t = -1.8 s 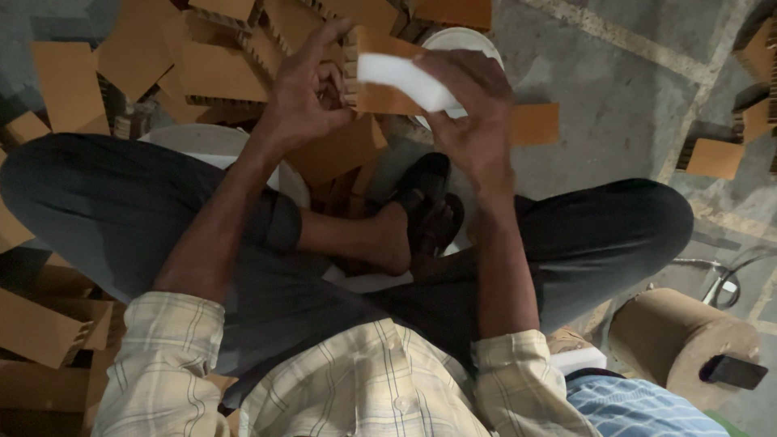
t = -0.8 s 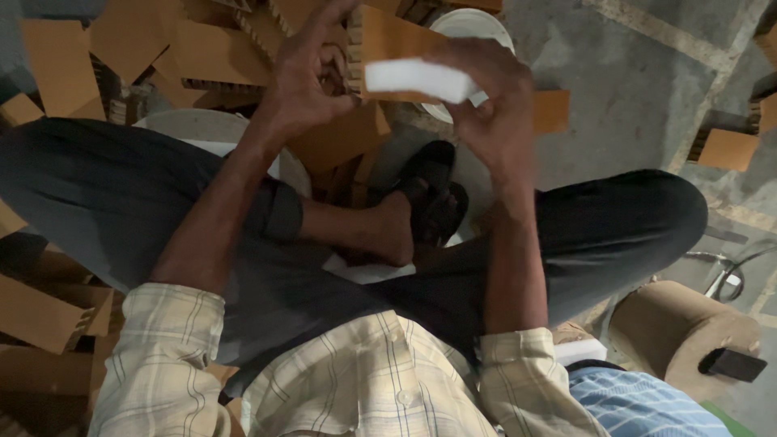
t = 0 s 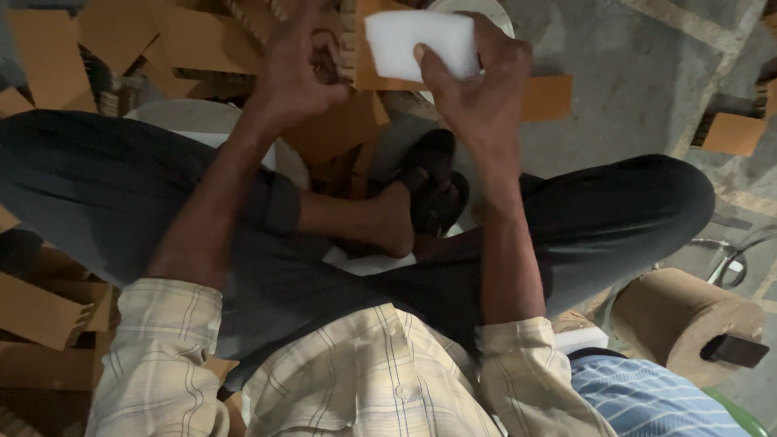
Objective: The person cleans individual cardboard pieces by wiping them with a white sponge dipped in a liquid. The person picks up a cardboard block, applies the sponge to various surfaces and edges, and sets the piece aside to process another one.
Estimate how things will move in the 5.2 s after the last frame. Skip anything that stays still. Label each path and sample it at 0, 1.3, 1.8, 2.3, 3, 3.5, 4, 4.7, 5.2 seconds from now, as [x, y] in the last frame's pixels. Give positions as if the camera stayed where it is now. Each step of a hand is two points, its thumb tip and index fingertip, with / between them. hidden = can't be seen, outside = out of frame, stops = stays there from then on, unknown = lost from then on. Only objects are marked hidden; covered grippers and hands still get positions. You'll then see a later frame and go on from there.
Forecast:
white foam sponge: [420, 45] [463, 67] [420, 77] [467, 64] [468, 81] [473, 43] [445, 51] [438, 81] [416, 24]
left hand: [352, 85]/outside [356, 74]/outside [355, 76]/[334, 3] [350, 71]/[337, 24] [351, 69]/[335, 3] [355, 74]/[339, 16] [350, 71]/[338, 20] [350, 79]/[333, 10] [353, 82]/[334, 5]
right hand: [427, 50]/[439, 34] [463, 78]/[478, 62] [432, 84]/[439, 55] [474, 72]/[485, 56] [476, 84]/[478, 70] [478, 46]/[476, 24] [442, 66]/[454, 38] [443, 81]/[443, 58] [405, 24]/[418, 2]

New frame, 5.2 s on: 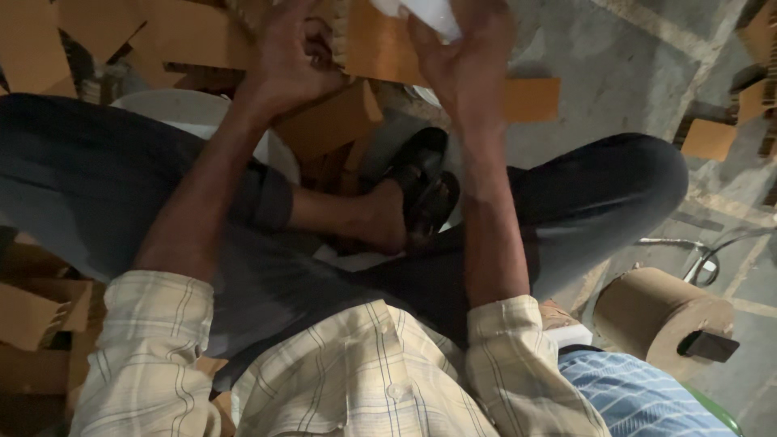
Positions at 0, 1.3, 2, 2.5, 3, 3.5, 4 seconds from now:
white foam sponge: [425, 12] [431, 12] [589, 45] [543, 52] [578, 50] [539, 39] [716, 39]
brown honeycomb cardboard block: [382, 41] [376, 42] [420, 27] outside [429, 22] [431, 19] outside
left hand: [354, 70]/outside [345, 63]/outside [334, 61]/outside [308, 41]/outside [330, 55]/outside [334, 52]/outside outside
right hand: [413, 12]/outside [450, 4]/outside [606, 46]/[598, 39] [547, 47]/[555, 37] [563, 47]/[586, 36] [546, 66]/[564, 27] [728, 80]/[727, 59]

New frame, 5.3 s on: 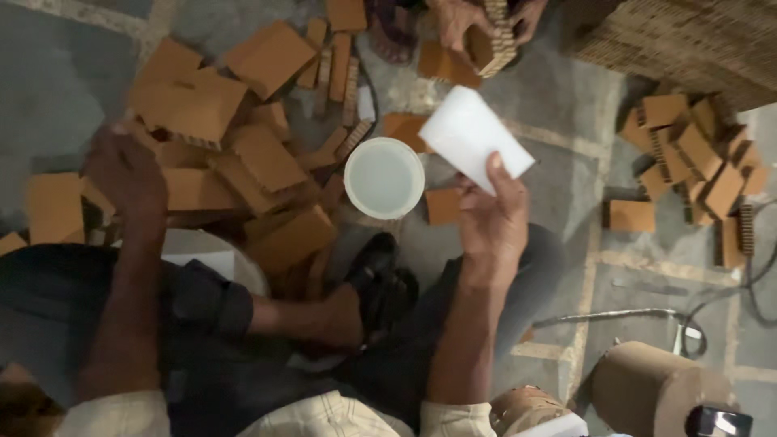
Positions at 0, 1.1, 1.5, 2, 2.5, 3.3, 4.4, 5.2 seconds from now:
white foam sponge: [476, 138] [425, 172] [420, 176] [408, 167] [414, 160] [411, 168] [383, 185] [397, 179]
brown honeycomb cardboard block: [267, 158] [267, 158] [267, 158] [267, 158] [267, 158] hidden hidden [286, 174]
left hand: [127, 128]/[140, 158] [428, 279]/[437, 270] [509, 254]/[525, 235] [525, 252]/[544, 222] [509, 262]/[532, 223] [268, 211]/[271, 166] [293, 193]/[302, 182] [276, 203]/[245, 132]
right hand: [500, 159]/[494, 140] [448, 184]/[442, 169] [436, 187]/[432, 186] [432, 174]/[429, 168] [440, 172]/[436, 169] [411, 171]/[428, 157] [381, 192]/[391, 175] [398, 182]/[417, 174]

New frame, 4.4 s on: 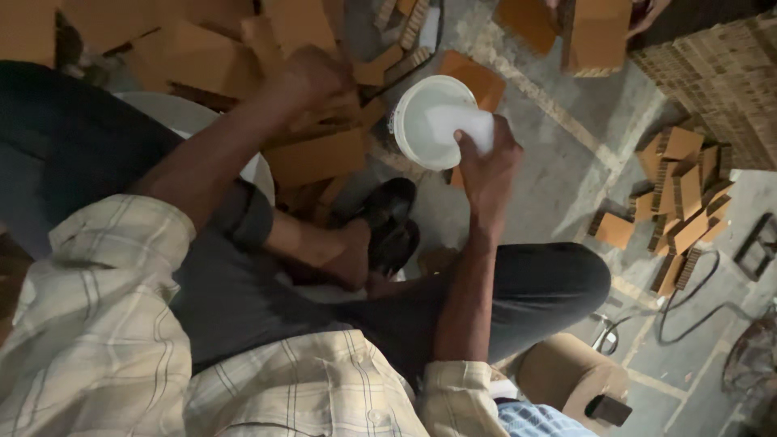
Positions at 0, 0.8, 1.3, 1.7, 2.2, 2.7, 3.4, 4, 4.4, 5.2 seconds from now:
white foam sponge: [461, 126] [470, 127] [487, 132] [487, 130] [448, 104] [429, 63] [451, 109] [438, 82] [426, 101] [449, 103]
brown honeycomb cardboard block: hidden [362, 68] [376, 68] [389, 71] [399, 70] [398, 91] [395, 76] [386, 78] [387, 63] [382, 80]
left hand: [330, 90]/[343, 82] [337, 96]/outside [339, 92]/outside [346, 108]/[366, 0] [363, 111]/[378, 10] [361, 108]/[383, 13] [356, 112]/[377, 9] [353, 112]/[371, 6] [350, 117]/[368, 10] [347, 114]/[363, 11]
right hand: [457, 133]/[474, 120] [471, 129]/[492, 129] [492, 132]/[501, 133] [493, 130]/[496, 128] [458, 103]/[464, 92] [439, 66]/[456, 61] [452, 107]/[467, 103] [440, 84]/[451, 81] [429, 114]/[444, 97] [447, 113]/[468, 98]

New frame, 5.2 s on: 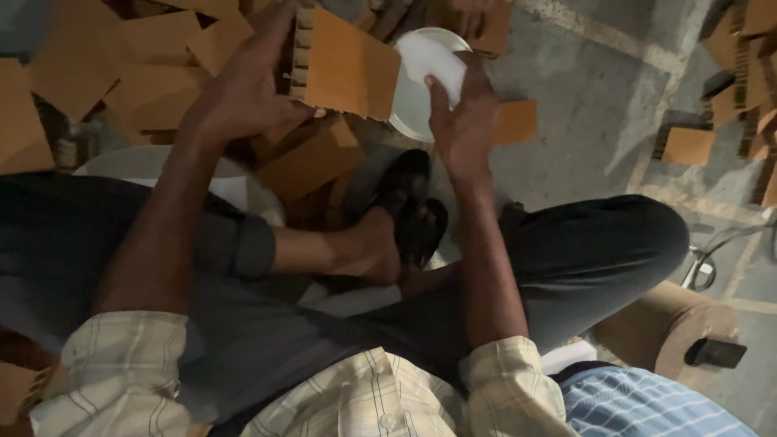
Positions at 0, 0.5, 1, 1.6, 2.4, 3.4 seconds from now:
white foam sponge: [433, 66] [432, 100] [454, 90] [393, 75] [390, 98] [396, 112]
brown honeycomb cardboard block: [347, 66] [334, 64] [336, 67] [332, 63] [340, 62] [343, 65]
left hand: [326, 111]/outside [320, 109]/outside [321, 110]/outside [326, 111]/[301, 0] [327, 112]/[300, 1] [329, 112]/[311, 12]
right hand: [434, 77]/[454, 53] [439, 109]/[447, 82] [457, 101]/[470, 78] [401, 87]/[412, 57] [406, 109]/[402, 78] [419, 118]/[400, 90]

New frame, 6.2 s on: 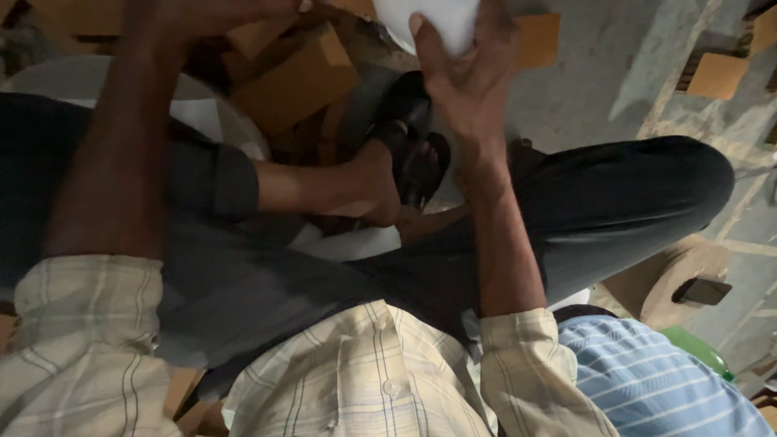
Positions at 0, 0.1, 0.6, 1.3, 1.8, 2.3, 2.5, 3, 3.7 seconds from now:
white foam sponge: [427, 22] [442, 18] [447, 21] [417, 6] outside outside [436, 21] outside [430, 0]
right hand: [425, 23]/[453, 2] [428, 17]/[447, 16] [440, 23]/outside [425, 17]/outside outside [448, 17]/outside [436, 40]/[452, 11] outside [435, 3]/outside

